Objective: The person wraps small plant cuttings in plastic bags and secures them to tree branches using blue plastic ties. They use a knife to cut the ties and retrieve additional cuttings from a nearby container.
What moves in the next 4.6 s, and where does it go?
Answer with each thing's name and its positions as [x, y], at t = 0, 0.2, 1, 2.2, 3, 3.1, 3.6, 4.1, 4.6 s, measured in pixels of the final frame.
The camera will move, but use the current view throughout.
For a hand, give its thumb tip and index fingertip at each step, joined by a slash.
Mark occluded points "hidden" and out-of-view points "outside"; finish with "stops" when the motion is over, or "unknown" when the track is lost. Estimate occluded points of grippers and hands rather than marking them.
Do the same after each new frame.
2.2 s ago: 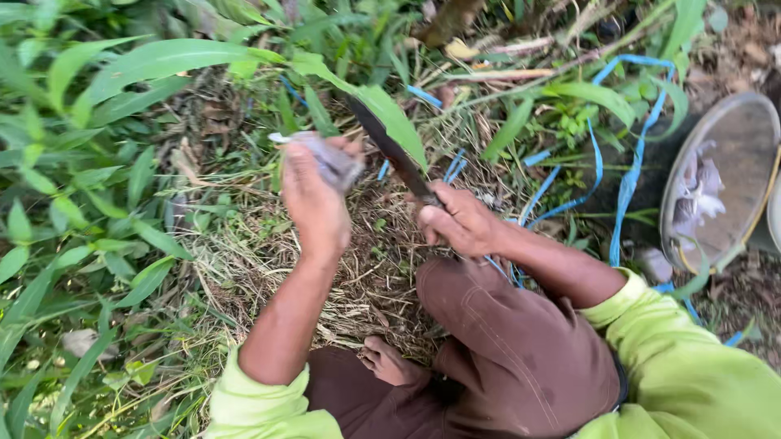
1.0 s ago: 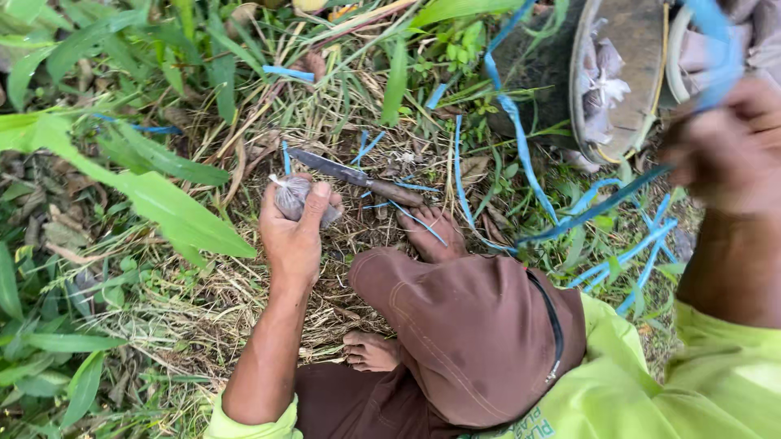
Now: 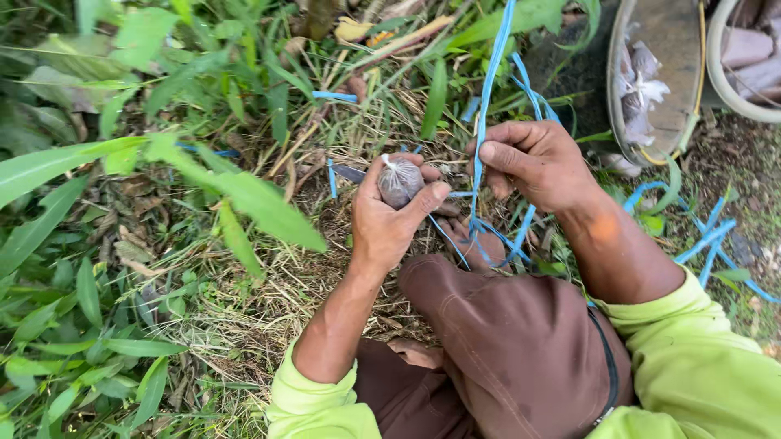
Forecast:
small plastic bag of soil: [399, 183] [383, 184] [363, 186] [301, 199] [267, 289] [294, 285] [152, 60] [110, 8] outside
blue plastic tie: [481, 134] [441, 153] [409, 167] [406, 179] [464, 226] [439, 273] hidden hidden hidden
left hand: [440, 190]/[420, 164] [428, 190]/[406, 161] [403, 185]/[384, 171] [332, 196]/[310, 183] [291, 287]/[279, 277] [303, 268]/[301, 253] [145, 51]/[134, 35] [97, 2]/outside outside
right hand: [483, 151]/[476, 155] [448, 168]/[449, 170] [417, 176]/[426, 180] [503, 137]/[498, 142] [509, 224]/[507, 203] [454, 216]/[446, 189] [223, 98]/[198, 39] [183, 5]/outside outside

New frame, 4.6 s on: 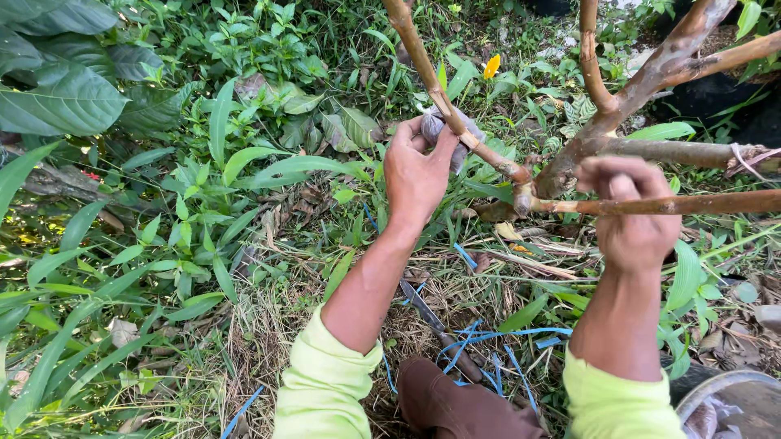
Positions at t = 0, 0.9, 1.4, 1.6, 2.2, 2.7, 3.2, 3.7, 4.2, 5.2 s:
small plastic bag of soil: [447, 133] [469, 129] [468, 129] [470, 125] [464, 129] [472, 130] [468, 135] [472, 131] [465, 128] [461, 133]
left hand: [455, 127]/[432, 124] [464, 140]/[450, 114] [482, 154]/[465, 115] [482, 140]/[471, 115] [479, 136]/[467, 121] [475, 144]/[466, 113] [452, 157]/[448, 118] [479, 147]/[485, 115] [481, 132]/[482, 122] [498, 119]/[492, 138]
right hand: [612, 184]/[604, 170] [500, 157]/[497, 144] [499, 153]/[498, 138] [497, 133]/[496, 106] [483, 127]/[486, 112] [477, 184]/[484, 106] [475, 162]/[495, 132] [486, 157]/[490, 129] [515, 109]/[502, 79] [480, 105]/[498, 79]

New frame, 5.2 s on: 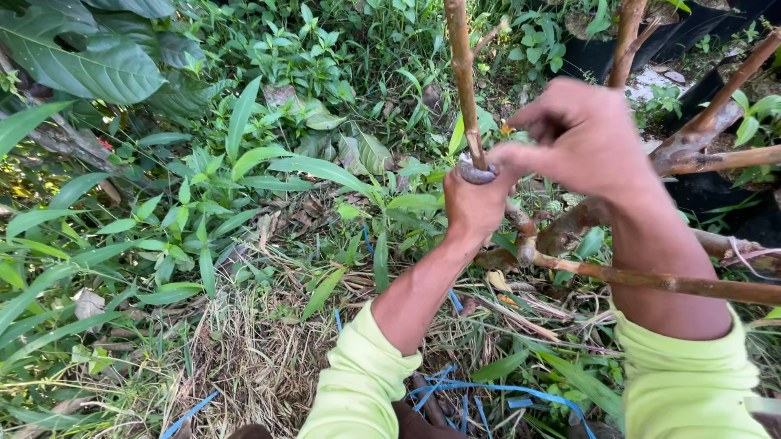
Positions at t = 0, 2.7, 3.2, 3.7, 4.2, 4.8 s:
small plastic bag of soil: [476, 172] hidden hidden [505, 159] [494, 150] [487, 148]
blue plastic tie: hidden [496, 413] outside [564, 276] [537, 204] [530, 213]
right hand: [498, 149]/[519, 129] [504, 425]/[522, 433] [703, 420]/[675, 410] [610, 98]/[626, 101] [502, 148]/[500, 142] [473, 168]/[504, 148]

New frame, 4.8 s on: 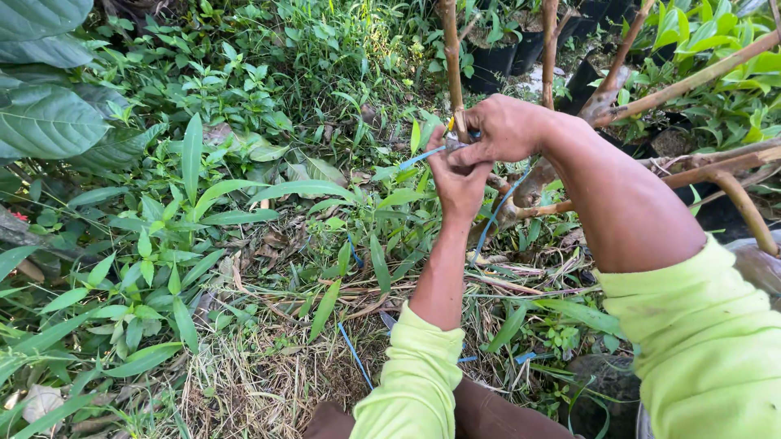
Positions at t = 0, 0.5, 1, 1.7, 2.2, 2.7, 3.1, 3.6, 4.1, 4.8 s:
blue plastic tie: [506, 195] [503, 196] [503, 193] [503, 192] [502, 194] [506, 206] [481, 176] [544, 164] [507, 127] [462, 135]
left hand: [492, 154]/[443, 125] [471, 162]/[447, 143] [432, 174]/[439, 152] [420, 163]/[436, 160] [492, 161]/[468, 155] [487, 152]/[467, 157] [484, 147]/[466, 155] [488, 157]/[470, 146] [483, 155]/[448, 138] [477, 149]/[457, 148]
right hand: [453, 166]/[472, 146] [455, 162]/[478, 144] [455, 163]/[474, 144] [457, 161]/[475, 142] [457, 165]/[474, 144] [500, 148]/[503, 145] [500, 213]/[502, 205] [406, 167]/[424, 167] [424, 123]/[430, 122] [467, 123]/[460, 139]

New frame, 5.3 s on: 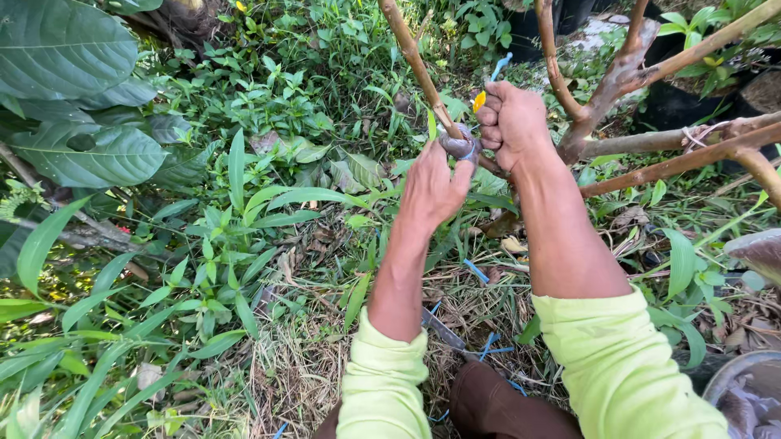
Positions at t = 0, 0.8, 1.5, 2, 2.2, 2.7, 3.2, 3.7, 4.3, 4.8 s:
blue plastic tie: [486, 98] [479, 127] [477, 125] [464, 117] [462, 119] [456, 118] [480, 100] [499, 92] [471, 176] [448, 168]
left hand: [464, 159]/[459, 144] [467, 161]/[460, 149] [452, 160]/[450, 155] [452, 160]/[448, 161] [413, 151]/[416, 162] [471, 165]/[451, 142] [476, 164]/[462, 148] [473, 166]/[446, 173] [465, 143]/[453, 153] [457, 165]/[443, 161]
right hand: [491, 84]/[502, 104] [504, 82]/[504, 98] [505, 79]/[507, 99] [440, 151]/[458, 139] [442, 148]/[454, 136] [448, 152]/[460, 131] [478, 127]/[483, 139] [487, 117]/[493, 128] [479, 195]/[460, 195] [447, 142]/[439, 139]

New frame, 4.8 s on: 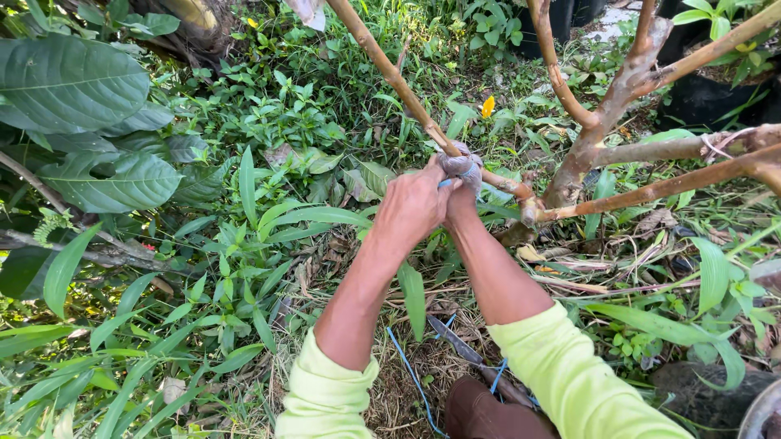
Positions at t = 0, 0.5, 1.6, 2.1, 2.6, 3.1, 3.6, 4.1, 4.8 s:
blue plastic tie: [449, 182] [455, 168] [475, 180] [461, 180] [471, 184] [473, 190] [472, 191] [473, 193] [478, 187]
left hand: [456, 182]/[442, 177] [467, 181]/[458, 168] [448, 187]/[444, 184] [456, 218]/[448, 219] [477, 182]/[465, 189] [469, 188]/[463, 193] [460, 176]/[470, 181] [464, 176]/[463, 185] [476, 201]/[475, 191]
right hand: [449, 153]/[440, 151] [462, 138]/[463, 138] [486, 194]/[484, 199] [457, 190]/[444, 189] [471, 217]/[468, 214] [489, 210]/[487, 183] [491, 218]/[501, 208] [492, 221]/[500, 214] [486, 180]/[488, 171]

